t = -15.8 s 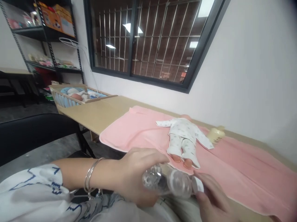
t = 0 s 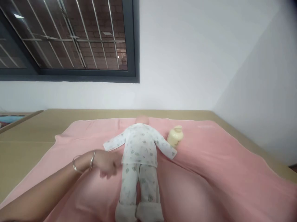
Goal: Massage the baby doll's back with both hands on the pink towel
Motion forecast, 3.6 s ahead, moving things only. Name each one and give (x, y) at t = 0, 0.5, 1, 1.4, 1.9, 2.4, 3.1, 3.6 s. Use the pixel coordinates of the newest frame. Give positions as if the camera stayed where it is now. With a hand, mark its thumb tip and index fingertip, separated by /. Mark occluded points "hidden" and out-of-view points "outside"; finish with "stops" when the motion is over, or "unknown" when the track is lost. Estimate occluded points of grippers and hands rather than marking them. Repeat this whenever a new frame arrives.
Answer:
pink towel: (162, 176) (149, 168) (148, 171) (145, 181) (143, 185) (142, 182) (145, 182) (145, 182)
left hand: (112, 175)/(109, 179) outside outside outside outside outside (161, 159)/(168, 162) (161, 116)/(173, 123)

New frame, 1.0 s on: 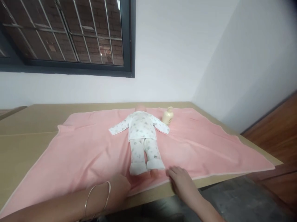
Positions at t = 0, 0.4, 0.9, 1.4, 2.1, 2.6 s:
pink towel: (148, 145) (148, 151) (147, 152) (146, 152) (148, 150) (148, 150)
left hand: (120, 201)/(122, 198) (112, 215)/(111, 219) (119, 204)/(111, 211) (145, 176)/(140, 181) (163, 120)/(167, 124) (157, 99)/(166, 105)
right hand: (174, 176)/(168, 178) (174, 187)/(169, 191) (173, 192)/(172, 192) (172, 188)/(170, 189) (174, 167)/(168, 167) (168, 105)/(166, 106)

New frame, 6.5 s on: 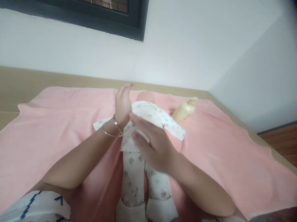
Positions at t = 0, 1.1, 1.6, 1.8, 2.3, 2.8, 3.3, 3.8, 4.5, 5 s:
left hand: (126, 87)/(133, 85) (135, 118)/(136, 108) (134, 117)/(136, 109) (134, 117)/(136, 110) (138, 118)/(138, 110) (136, 113)/(135, 110) (137, 112)/(136, 111) (135, 113)/(134, 108) (138, 118)/(139, 113) (140, 121)/(140, 114)
right hand: (132, 136)/(126, 116) (142, 114)/(142, 106) (139, 119)/(137, 109) (144, 115)/(150, 107) (144, 112)/(148, 106) (144, 117)/(147, 115) (144, 117)/(148, 116) (144, 113)/(148, 107) (144, 116)/(146, 114) (145, 111)/(147, 112)

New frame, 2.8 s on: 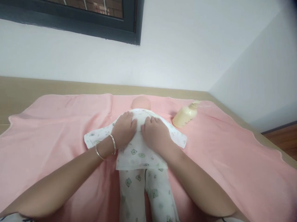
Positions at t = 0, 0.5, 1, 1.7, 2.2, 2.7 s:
left hand: (135, 120)/(135, 116) (136, 119)/(136, 118) (135, 120)/(133, 115) (137, 126)/(139, 119) (139, 129)/(140, 120) (137, 121)/(135, 114)
right hand: (144, 125)/(147, 121) (144, 124)/(148, 122) (144, 119)/(147, 113) (144, 123)/(146, 120) (145, 118)/(147, 118) (144, 124)/(146, 123)

